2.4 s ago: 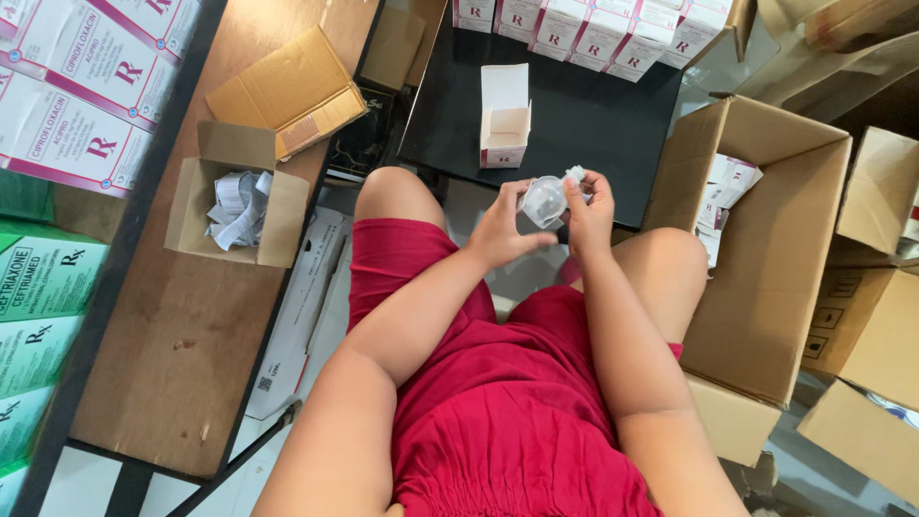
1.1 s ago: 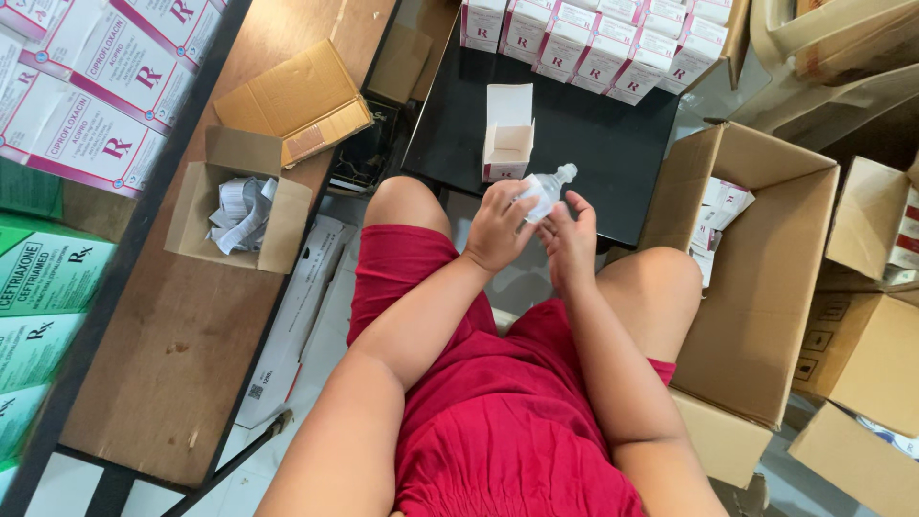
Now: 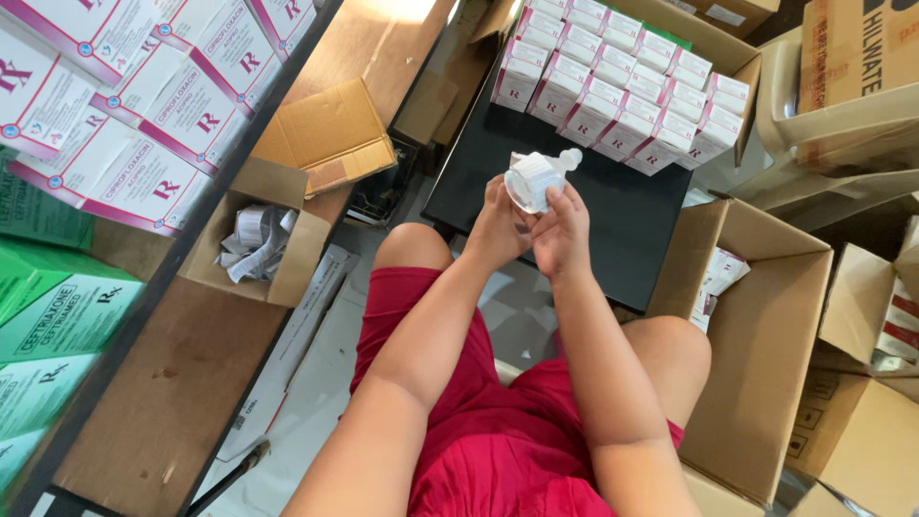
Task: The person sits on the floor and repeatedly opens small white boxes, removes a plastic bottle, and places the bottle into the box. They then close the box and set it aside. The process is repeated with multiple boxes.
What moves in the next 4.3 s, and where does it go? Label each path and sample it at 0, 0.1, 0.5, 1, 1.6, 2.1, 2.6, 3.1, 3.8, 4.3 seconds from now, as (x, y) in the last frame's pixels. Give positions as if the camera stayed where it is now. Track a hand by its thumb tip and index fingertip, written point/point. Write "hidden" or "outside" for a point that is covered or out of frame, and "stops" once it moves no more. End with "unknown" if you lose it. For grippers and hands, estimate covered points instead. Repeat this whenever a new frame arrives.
white and pink medicine box: (523, 210) (517, 212) (542, 199) (538, 198) (540, 199) (535, 200) (537, 203) stops
clear plastic bottle with paper wrap: (538, 177) (540, 181) (559, 194) (548, 184) (547, 187) (540, 186) (542, 188) (545, 192) stops
right hand: (557, 191)/(546, 168) (551, 195)/(549, 172) (545, 211)/(577, 186) (530, 204)/(567, 171) (545, 218)/(564, 173) (545, 210)/(553, 170) (552, 207)/(550, 174) (566, 214)/(556, 181) (544, 232)/(560, 184) (538, 233)/(547, 184)

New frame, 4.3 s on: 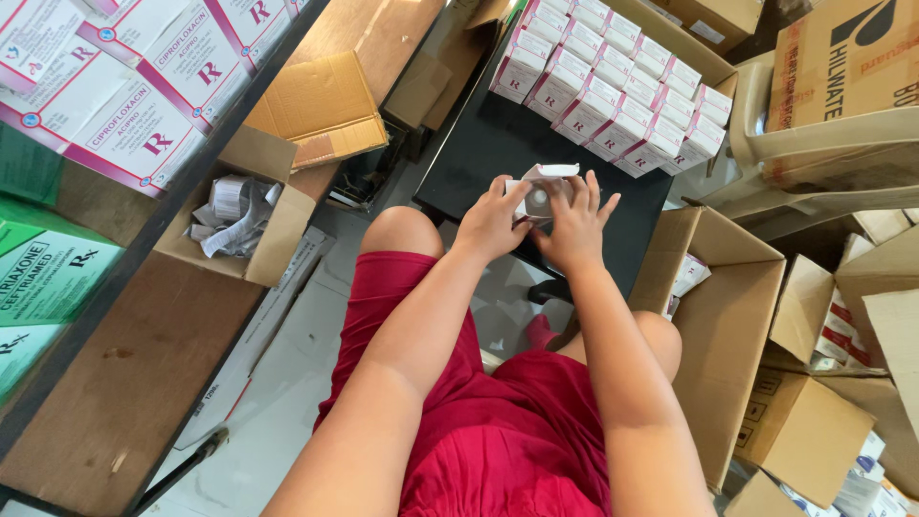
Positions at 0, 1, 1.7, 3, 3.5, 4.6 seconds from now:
white and pink medicine box: (540, 198) (544, 197) (543, 195) (534, 207) (531, 205) (673, 170)
left hand: (528, 225)/(529, 185) (528, 217)/(511, 179) (523, 223)/(531, 187) (526, 240)/(517, 193) (523, 235)/(513, 196) (515, 265)/(522, 238)
right hand: (532, 232)/(545, 184) (555, 241)/(558, 187) (554, 227)/(542, 201) (552, 224)/(544, 198) (535, 219)/(535, 201) (659, 185)/(681, 167)

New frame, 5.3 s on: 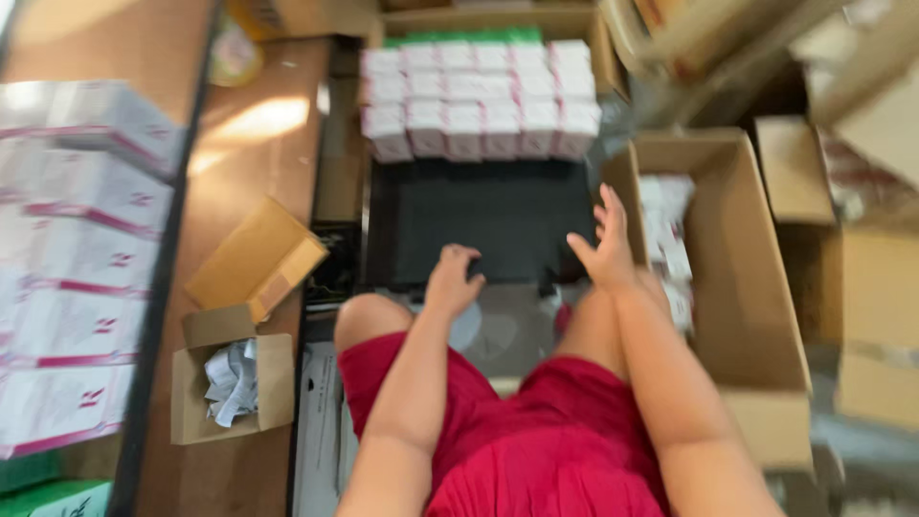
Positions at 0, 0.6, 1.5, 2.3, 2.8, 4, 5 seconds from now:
clear plastic bottle: hidden hidden hidden (707, 459) (569, 238) (475, 226) (511, 221)
white and pink medicine box: hidden hidden hidden hidden hidden (631, 262) (415, 250)
left hand: (480, 276)/(476, 252) (463, 285)/(468, 265) (672, 417)/(687, 409) (665, 472)/(714, 425) (582, 256)/(557, 221) (488, 238)/(453, 216) (411, 245)/(400, 232)
right hand: (576, 236)/(613, 188) (772, 484)/(787, 473) (633, 509)/(664, 503) (706, 485)/(696, 465) (719, 316)/(729, 299) (640, 281)/(633, 277) (494, 339)/(480, 303)

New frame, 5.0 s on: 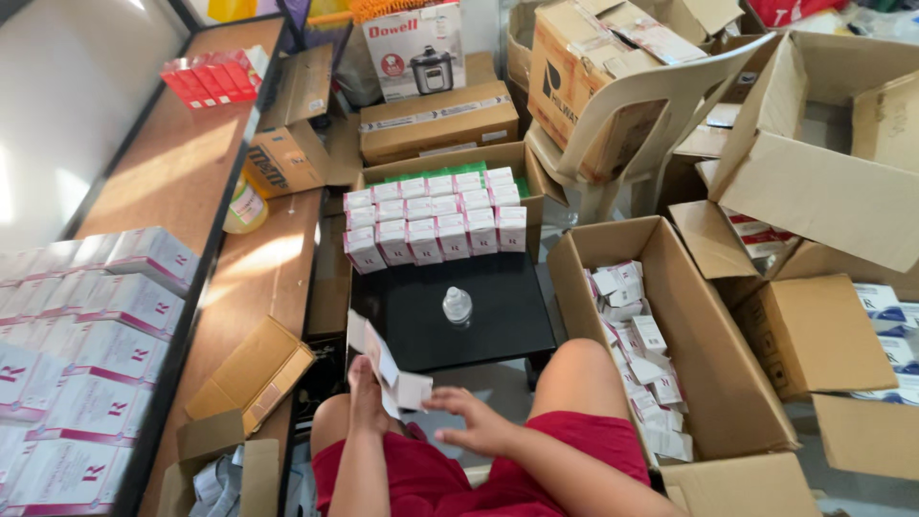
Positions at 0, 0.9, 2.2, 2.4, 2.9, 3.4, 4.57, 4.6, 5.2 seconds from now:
white and pink medicine box: (381, 366) (421, 376) (413, 363) (409, 362) (408, 365) (406, 421) (442, 421) (442, 418) (455, 371)
left hand: (362, 354)/(359, 346) (396, 384)/(390, 354) (400, 362)/(366, 359) (394, 359)/(378, 361) (404, 363)/(374, 361) (407, 387)/(353, 352) (423, 385)/(374, 354) (424, 384)/(374, 354) (443, 392)/(391, 356)
right hand: (434, 439)/(420, 403) (455, 374)/(451, 389) (446, 375)/(442, 364) (455, 408)/(456, 402) (466, 454)/(464, 436) (461, 433)/(461, 412) (453, 474)/(453, 463) (455, 481)/(455, 469) (509, 430)/(500, 407)

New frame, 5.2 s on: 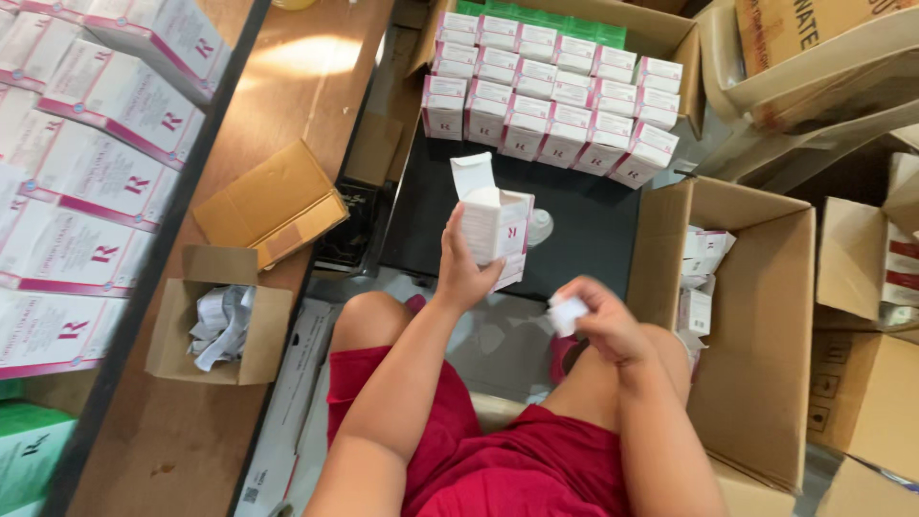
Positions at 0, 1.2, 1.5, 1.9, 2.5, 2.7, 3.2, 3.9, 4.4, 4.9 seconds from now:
white and pink medicine box: (494, 230) (514, 257) (514, 230) (530, 235) (508, 232) (507, 231) (502, 232) (468, 220) (473, 207) (482, 198)
white folded paper slip: (567, 313) (556, 265) (565, 236) (566, 226) (554, 239) (552, 238) (540, 237) (534, 237) (529, 238) (528, 229)
left hand: (500, 260)/(458, 206) (520, 267)/(481, 206) (517, 259)/(492, 206) (508, 263)/(519, 227) (497, 241)/(499, 212) (506, 258)/(497, 199) (510, 261)/(511, 209) (448, 204)/(471, 199) (447, 202)/(476, 203) (442, 194)/(482, 215)
right hand: (566, 325)/(562, 298) (546, 252)/(547, 240) (564, 222)/(557, 213) (561, 223)/(559, 211) (544, 232)/(542, 222) (540, 226)/(541, 220) (530, 228)/(536, 220) (544, 239)/(555, 225) (520, 253)/(544, 229) (537, 221)/(572, 197)

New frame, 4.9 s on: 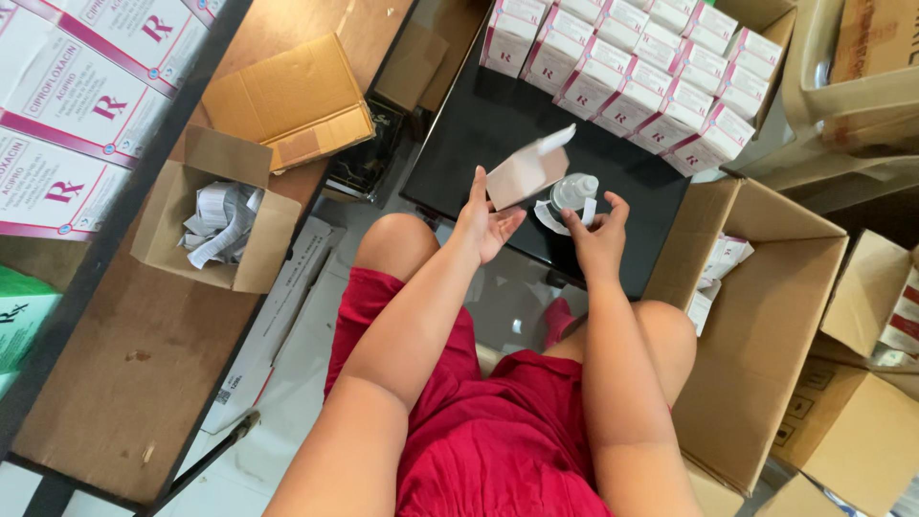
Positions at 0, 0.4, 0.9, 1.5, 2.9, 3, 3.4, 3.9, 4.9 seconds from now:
clear plastic bottle: (573, 194) (571, 211) (595, 204) (565, 214) (559, 226) (560, 227) (555, 239) (605, 212) (607, 195)
white and pink medicine box: (524, 174) (576, 158) (576, 158) (576, 158) (576, 158) (576, 158) (576, 158) (576, 158) (568, 204)
white folded paper slip: (554, 218) (544, 224) (556, 212) (542, 234) (548, 244) (551, 244) (535, 249) (585, 211) (579, 195)
left hand: (475, 167)/(509, 197) (512, 202)/(480, 175) (557, 239)/(538, 221) (568, 251)/(542, 185) (563, 263)/(546, 174) (563, 267)/(546, 175) (546, 275)/(554, 186) (555, 205)/(551, 136) (551, 234)/(550, 174)
right hand: (566, 212)/(605, 194) (554, 222)/(590, 198) (573, 213)/(612, 191) (555, 237)/(570, 199) (559, 244)/(561, 207) (557, 248)/(555, 205) (540, 276)/(546, 227) (617, 221)/(603, 201) (570, 200)/(610, 178)

